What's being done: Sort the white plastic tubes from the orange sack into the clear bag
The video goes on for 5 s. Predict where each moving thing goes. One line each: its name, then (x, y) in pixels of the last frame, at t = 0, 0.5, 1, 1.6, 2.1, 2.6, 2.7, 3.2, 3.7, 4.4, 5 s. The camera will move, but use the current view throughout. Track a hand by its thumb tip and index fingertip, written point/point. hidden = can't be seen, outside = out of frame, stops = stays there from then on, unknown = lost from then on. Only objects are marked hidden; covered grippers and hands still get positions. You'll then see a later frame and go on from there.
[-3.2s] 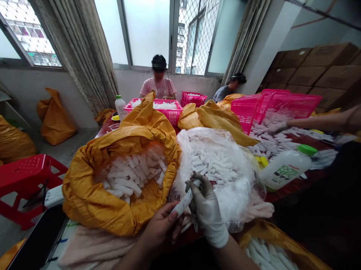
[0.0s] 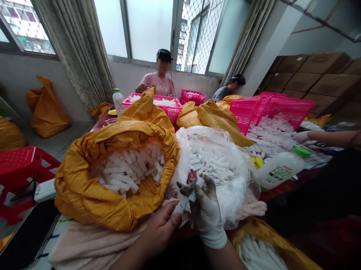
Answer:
white plastic tube: (180, 206) (181, 207) (178, 206) (195, 220) hidden hidden hidden hidden hidden hidden hidden
small white plastic insert: (197, 188) (188, 190) hidden hidden hidden hidden hidden hidden hidden hidden hidden
white plastic tube: hidden hidden hidden hidden hidden (150, 190) (159, 201) (178, 215) (172, 208) (177, 214) (183, 221)
small white plastic insert: hidden hidden hidden hidden hidden hidden (205, 175) (184, 198) (178, 198) hidden hidden
left hand: (182, 213)/(188, 206) (179, 208)/(188, 208) (179, 208)/(184, 210) (194, 219)/(193, 224) (126, 187)/(127, 193) (154, 187)/(153, 181) (169, 202)/(168, 197) (178, 216)/(183, 218) (177, 211)/(180, 209) (188, 223)/(182, 222) (192, 231)/(197, 223)
right hand: (196, 186)/(202, 178) (192, 189)/(192, 188) (187, 193)/(190, 186) (198, 201)/(203, 198) (259, 216)/(255, 207) (207, 165)/(208, 161) (201, 178)/(201, 166) (181, 203)/(182, 193) (179, 201)/(181, 191) (184, 204)/(184, 201) (186, 210)/(187, 206)

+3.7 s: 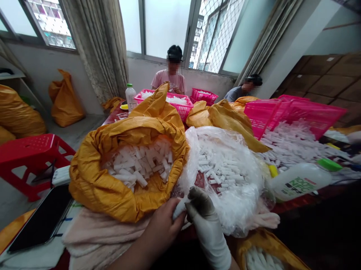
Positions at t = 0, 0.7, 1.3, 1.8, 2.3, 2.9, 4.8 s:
white plastic tube: (180, 208) (185, 216) (191, 223) hidden hidden hidden hidden
white plastic tube: hidden hidden hidden (131, 190) (144, 193) (170, 202) hidden
left hand: (185, 213)/(187, 211) (197, 227)/(190, 224) (200, 236)/(205, 227) (125, 191)/(132, 180) (142, 197)/(147, 189) (164, 208)/(171, 199) (154, 185)/(158, 187)
right hand: (188, 203)/(190, 192) (193, 207)/(193, 204) (194, 213)/(195, 209) unknown

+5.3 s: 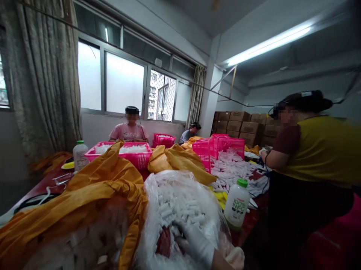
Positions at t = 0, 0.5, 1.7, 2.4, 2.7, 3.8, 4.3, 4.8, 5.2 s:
left hand: (138, 206)/(136, 200) outside/(132, 254) outside outside outside outside outside outside outside
right hand: (175, 239)/(170, 229) (151, 239)/(154, 227) outside unknown

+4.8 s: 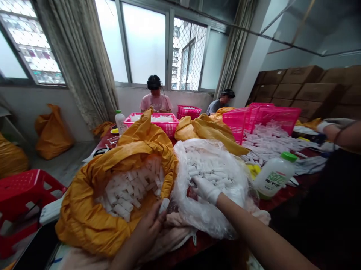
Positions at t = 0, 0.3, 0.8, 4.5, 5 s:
white plastic tube: (164, 207) (169, 211) (172, 215) hidden hidden
left hand: (165, 211)/(166, 200) (170, 217)/(174, 207) (176, 219)/(180, 217) (139, 212)/(137, 216) (158, 224)/(160, 206)

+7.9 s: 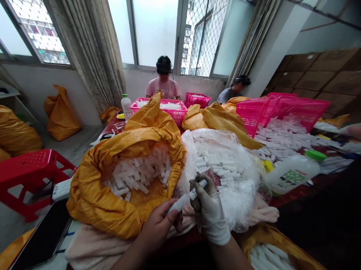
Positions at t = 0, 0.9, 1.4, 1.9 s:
white plastic tube: (179, 205) (201, 221) hidden hidden
left hand: (179, 210)/(185, 205) (195, 218)/(199, 207) (164, 171)/(166, 172) (177, 200)/(176, 191)
right hand: (195, 183)/(195, 177) (206, 204)/(207, 200) (277, 232)/(276, 227) unknown

